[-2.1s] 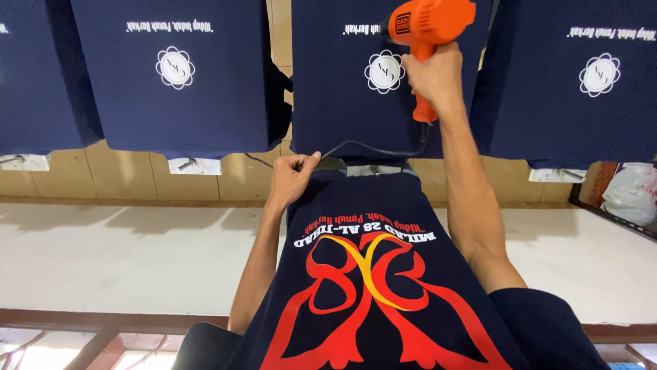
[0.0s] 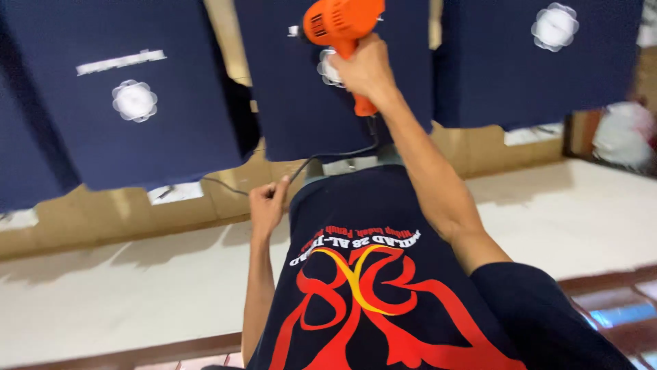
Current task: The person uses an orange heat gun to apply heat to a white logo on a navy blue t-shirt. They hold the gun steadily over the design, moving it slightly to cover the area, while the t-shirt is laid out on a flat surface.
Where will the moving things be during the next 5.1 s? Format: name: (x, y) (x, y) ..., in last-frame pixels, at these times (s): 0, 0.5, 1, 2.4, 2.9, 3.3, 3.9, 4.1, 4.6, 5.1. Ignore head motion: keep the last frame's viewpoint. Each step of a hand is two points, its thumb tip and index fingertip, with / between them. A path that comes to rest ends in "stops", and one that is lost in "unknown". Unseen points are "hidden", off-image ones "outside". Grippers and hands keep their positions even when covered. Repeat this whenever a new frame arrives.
orange heat gun: (344, 25) outside outside outside outside outside outside outside outside outside
black power cord: (310, 159) (653, 68) outside outside outside outside outside outside outside outside
left hand: (286, 178)/(274, 202) (624, 75)/(595, 90) outside outside outside outside outside outside outside outside
right hand: (333, 56)/(346, 60) outside outside outside outside outside outside outside outside outside

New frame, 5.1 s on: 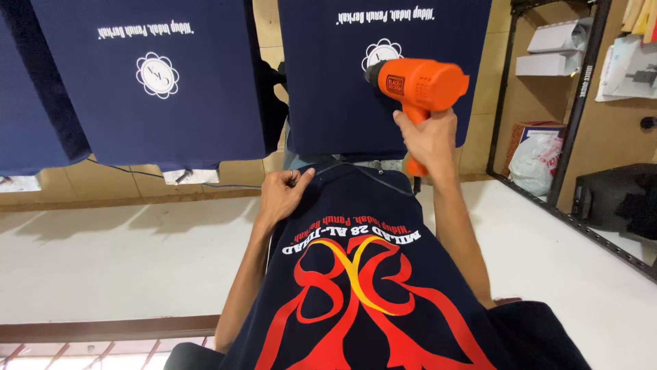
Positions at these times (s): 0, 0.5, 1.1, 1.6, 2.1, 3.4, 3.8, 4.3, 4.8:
orange heat gun: (419, 88) (439, 91) (442, 63) (390, 21) (393, 16) (438, 22) (469, 22) (476, 25) (420, 20)
black power cord: (328, 166) (327, 164) (325, 164) (321, 154) (318, 152) (323, 151) (324, 154) (325, 159) (319, 151)
left hand: (311, 172)/(293, 195) (308, 167)/(291, 191) (306, 167)/(292, 190) (303, 163)/(275, 184) stops
right hand: (403, 113)/(416, 115) (421, 114)/(430, 114) (417, 93)/(429, 94) (374, 55)/(389, 55) (379, 48)/(394, 56) (412, 51)/(431, 57) (439, 47)/(467, 42) (443, 51)/(458, 54) (397, 50)/(411, 58)

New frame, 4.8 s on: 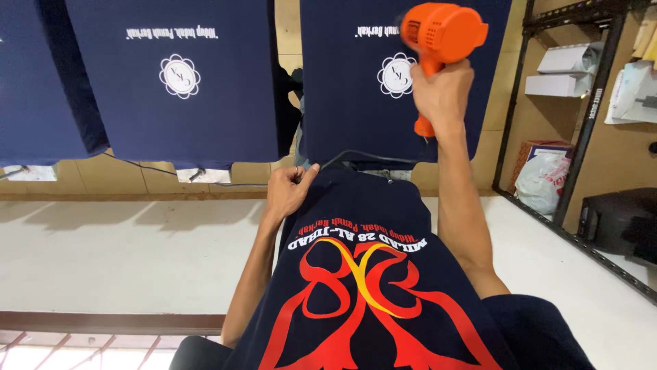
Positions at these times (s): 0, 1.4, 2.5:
orange heat gun: (440, 38) (412, 55) (460, 73)
black power cord: (335, 157) (330, 160) (331, 180)
left hand: (316, 166)/(288, 185) (311, 168)/(285, 189) (310, 186)/(293, 211)
right hand: (416, 65)/(429, 73) (389, 83)/(399, 83) (437, 94)/(452, 94)

